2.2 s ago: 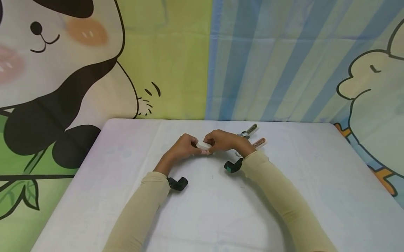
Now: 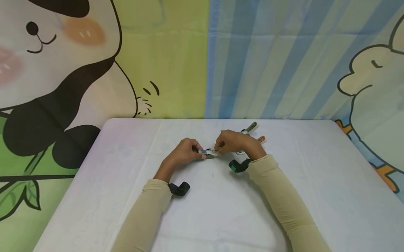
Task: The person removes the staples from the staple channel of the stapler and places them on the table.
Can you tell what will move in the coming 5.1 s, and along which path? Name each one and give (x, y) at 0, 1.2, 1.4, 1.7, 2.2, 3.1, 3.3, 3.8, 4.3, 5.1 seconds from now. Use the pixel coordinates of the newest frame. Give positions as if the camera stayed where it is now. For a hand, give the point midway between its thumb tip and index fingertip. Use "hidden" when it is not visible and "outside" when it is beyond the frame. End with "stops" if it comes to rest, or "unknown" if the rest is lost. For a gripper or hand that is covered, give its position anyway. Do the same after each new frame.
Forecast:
white and olive stapler: (208, 153) (199, 151) (199, 152) (198, 151) (198, 151) (198, 151) (197, 150) (208, 152) (210, 154) (210, 155)
small silver staple strip: hidden hidden hidden hidden hidden hidden hidden (208, 141) (222, 131) (221, 141)
right hand: (215, 153) (202, 154) (201, 154) (200, 154) (200, 153) (199, 154) (200, 153) (208, 140) (221, 135) (222, 146)

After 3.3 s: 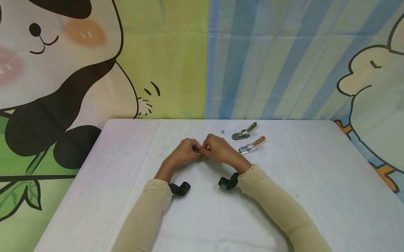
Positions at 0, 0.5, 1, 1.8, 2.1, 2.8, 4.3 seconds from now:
white and olive stapler: (198, 150) (209, 152) (211, 154) (211, 155) (211, 155) (212, 155) (257, 159)
small silver staple strip: hidden (209, 141) (222, 131) (221, 141) (221, 144) stops
left hand: (202, 155) (203, 155) (202, 155) (202, 156) (201, 156) (203, 157) (247, 165)
right hand: (200, 153) (208, 140) (221, 135) (222, 146) (221, 146) (222, 156) (268, 159)

